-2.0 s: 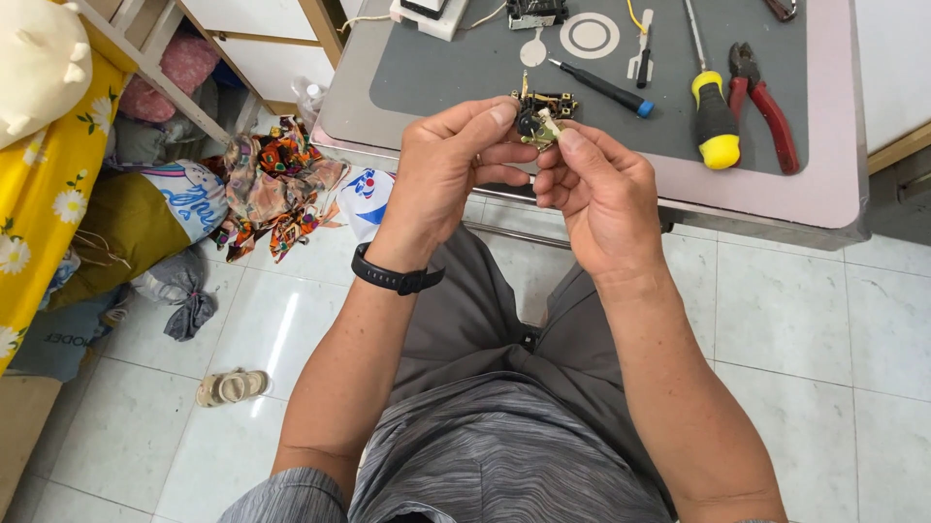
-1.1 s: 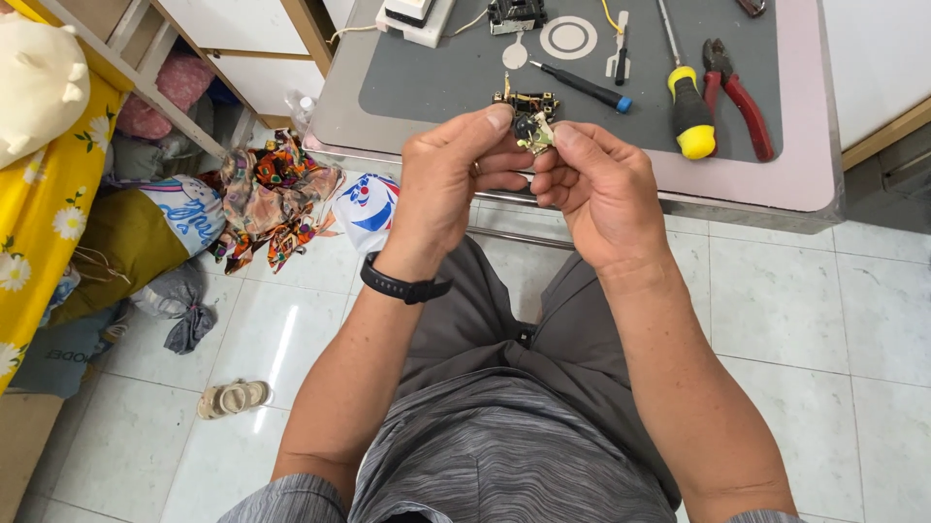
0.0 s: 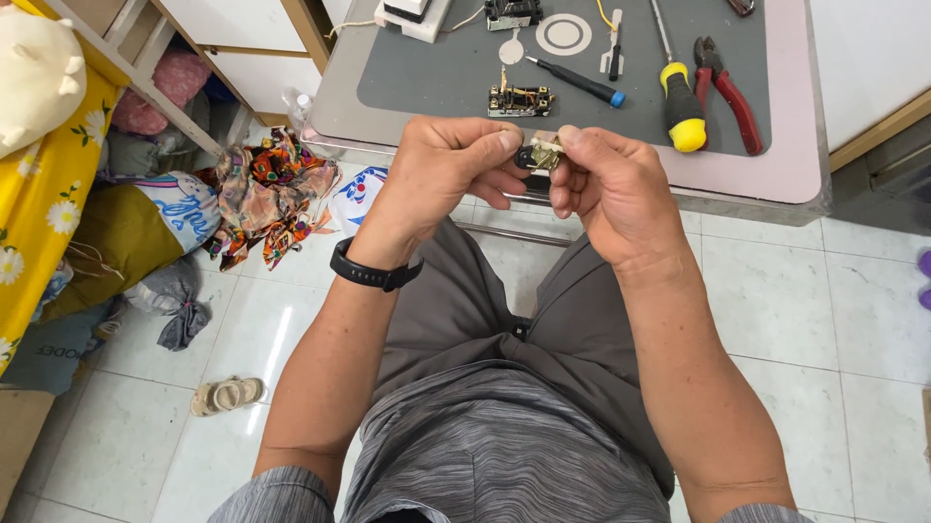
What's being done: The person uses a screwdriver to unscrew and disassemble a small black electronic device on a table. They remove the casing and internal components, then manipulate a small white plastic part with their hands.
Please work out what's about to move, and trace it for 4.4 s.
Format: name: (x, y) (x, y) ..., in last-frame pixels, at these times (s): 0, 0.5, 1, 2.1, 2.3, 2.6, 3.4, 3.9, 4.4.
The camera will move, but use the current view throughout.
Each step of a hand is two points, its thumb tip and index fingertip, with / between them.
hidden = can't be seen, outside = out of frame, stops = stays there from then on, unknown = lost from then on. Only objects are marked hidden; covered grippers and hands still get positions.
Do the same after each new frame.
small black, white and brass mechanism: (540, 153) (536, 157) (545, 154) (571, 158) (577, 155) (588, 160) (583, 163) (573, 174) (576, 201)
left hand: (514, 139)/(527, 139) (517, 140)/(530, 138) (524, 133)/(536, 128) (535, 143)/(546, 119) (544, 147)/(552, 120) (564, 162)/(575, 133) (556, 153)/(563, 130) (554, 152)/(560, 140) (573, 168)/(588, 147)
right hand: (566, 131)/(560, 153) (559, 133)/(555, 158) (574, 133)/(564, 159) (568, 183)/(571, 181) (583, 180)/(576, 170) (634, 164)/(580, 170) (628, 164)/(599, 162) (607, 182)/(596, 149) (592, 229)/(590, 176)

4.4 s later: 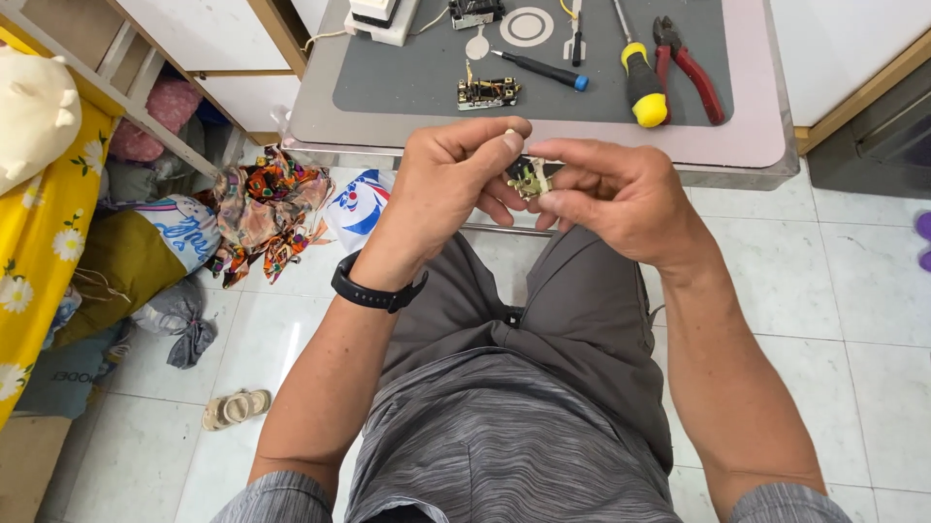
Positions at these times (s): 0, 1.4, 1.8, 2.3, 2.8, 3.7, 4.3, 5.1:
small black, white and brass mechanism: (528, 176) (543, 168) (543, 168) (547, 168) (538, 164) (529, 172) (537, 185) (533, 182)
left hand: (518, 143)/(534, 124) (526, 166)/(539, 120) (526, 166)/(535, 127) (527, 155)/(538, 138) (514, 155)/(529, 148) (503, 178)/(518, 151) (512, 198)/(520, 168) (514, 201)/(516, 169)
right hand: (547, 202)/(539, 151) (556, 198)/(569, 172) (556, 191)/(565, 170) (576, 184)/(571, 162) (571, 171)/(557, 155) (572, 174)/(567, 152) (575, 164)/(572, 146) (551, 189)/(557, 157)

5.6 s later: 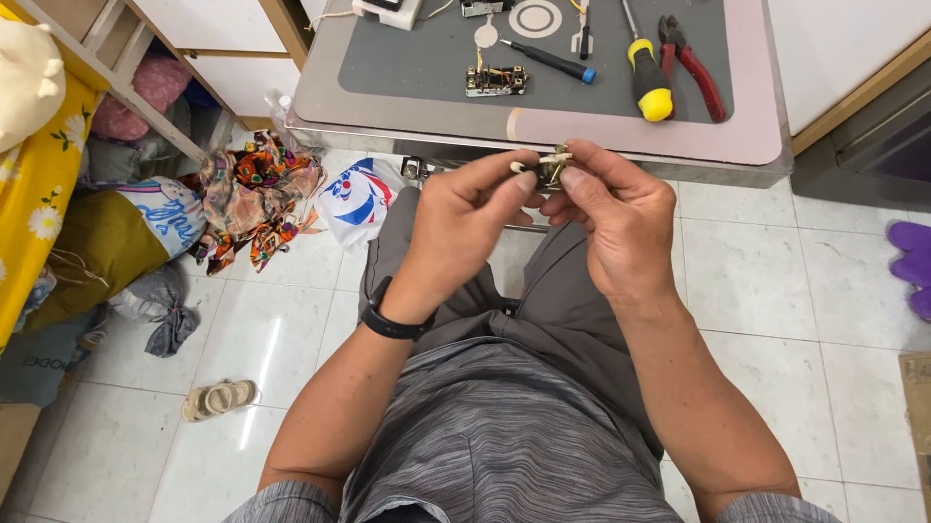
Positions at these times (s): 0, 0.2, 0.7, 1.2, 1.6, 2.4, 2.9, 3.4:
small black, white and brass mechanism: (548, 170) (543, 171) (530, 174) (533, 172) (535, 169) (538, 189) (541, 218) (528, 208)
left hand: (524, 182)/(533, 156) (517, 175)/(535, 156) (505, 175)/(532, 158) (509, 178)/(526, 150) (506, 167)/(514, 145) (525, 206)/(525, 168) (520, 228)/(524, 194) (507, 224)/(509, 201)
right hand: (570, 177)/(575, 148) (570, 178)/(581, 146) (555, 185)/(573, 140) (554, 187)/(570, 147) (546, 195)/(559, 155) (550, 210)/(569, 177) (559, 214)/(574, 209) (538, 229)/(552, 205)

